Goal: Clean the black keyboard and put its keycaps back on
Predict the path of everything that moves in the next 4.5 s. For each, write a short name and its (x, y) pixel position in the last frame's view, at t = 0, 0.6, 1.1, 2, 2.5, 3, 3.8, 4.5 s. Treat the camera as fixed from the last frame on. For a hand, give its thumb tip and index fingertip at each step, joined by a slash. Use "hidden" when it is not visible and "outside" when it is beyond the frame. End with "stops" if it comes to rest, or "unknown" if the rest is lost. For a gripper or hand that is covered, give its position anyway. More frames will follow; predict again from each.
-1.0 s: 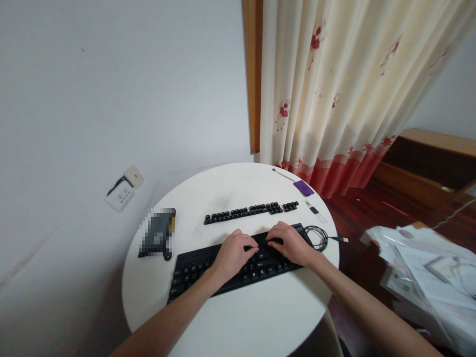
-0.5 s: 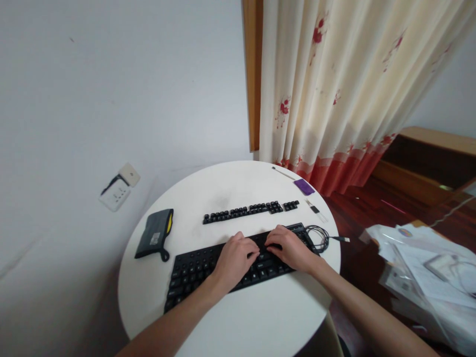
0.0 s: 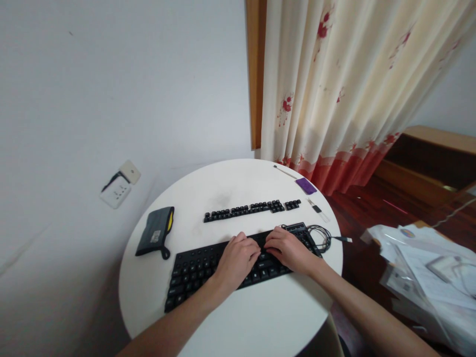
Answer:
black keycap: (274, 210) (274, 210) (274, 210) (274, 210) (274, 210) (274, 210) (275, 216) (278, 247)
black keycap: (278, 209) (278, 209) (278, 209) (278, 209) (278, 209) (278, 209) (279, 215) (282, 244)
left hand: (260, 252)/(261, 255) (261, 253)/(262, 255) (261, 256)/(261, 259) (264, 257)/(270, 255) (265, 254)/(270, 249) (272, 213)/(274, 210) (275, 217)/(276, 221) (277, 249)/(281, 248)
right hand: (267, 249)/(264, 253) (267, 251)/(264, 254) (267, 255)/(264, 255) (299, 231)/(293, 231) (299, 231)/(294, 231) (283, 210)/(279, 208) (281, 216)/(278, 219) (285, 246)/(282, 246)

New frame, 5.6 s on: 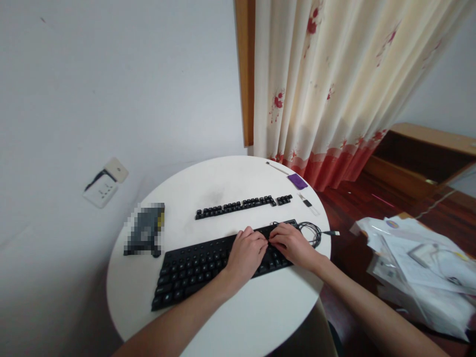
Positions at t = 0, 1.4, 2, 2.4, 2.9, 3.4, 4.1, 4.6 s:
black keycap: (274, 204) (274, 204) (273, 211) (274, 225) (276, 240) (276, 241) (276, 242) hidden
left hand: (268, 244)/(269, 248) (263, 244)/(269, 245) (269, 253)/(273, 244) (274, 257)/(274, 244) (273, 256)/(274, 244) (271, 256)/(274, 244) (273, 256)/(275, 243) (277, 214)/(279, 212)
right hand: (272, 243)/(268, 247) (279, 205)/(275, 207) (273, 211)/(274, 214) (276, 227)/(275, 227) (278, 240)/(275, 242) (278, 244)/(277, 248) (281, 247)/(273, 245) (294, 209)/(287, 206)

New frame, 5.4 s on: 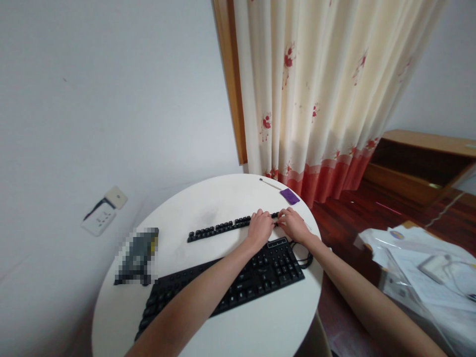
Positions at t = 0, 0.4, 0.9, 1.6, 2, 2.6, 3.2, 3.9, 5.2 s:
black keycap: (271, 221) (273, 226) (275, 256) (276, 259) (279, 260) hidden hidden hidden hidden
black keycap: (277, 220) (279, 224) (279, 253) (279, 255) (282, 257) hidden hidden hidden hidden
black keycap: (279, 218) (279, 218) (279, 218) (279, 218) (279, 218) (280, 217) (281, 249) (283, 253) (282, 256)
left hand: (274, 224)/(273, 227) (272, 229)/(273, 229) (276, 257)/(278, 257) (276, 264)/(277, 265) (279, 269)/(279, 266) (231, 250)/(240, 246) (228, 255)/(238, 252) (226, 256)/(237, 254) (228, 264)/(237, 264)
right hand: (279, 223)/(276, 226) (280, 226)/(278, 228) (280, 254)/(278, 256) (288, 258)/(275, 259) (293, 260)/(279, 262) (281, 217)/(281, 219) (282, 249)/(278, 251) (284, 254)/(283, 261) (281, 256)/(281, 257)

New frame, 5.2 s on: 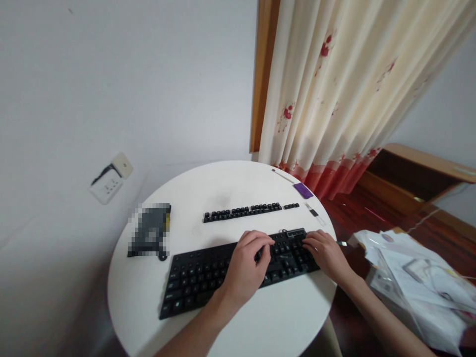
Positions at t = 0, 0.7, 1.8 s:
left hand: (267, 245)/(277, 246) (269, 250)/(279, 252) (231, 242)/(239, 239)
right hand: (304, 244)/(301, 245) (305, 245)/(301, 244) (319, 251)/(315, 237)

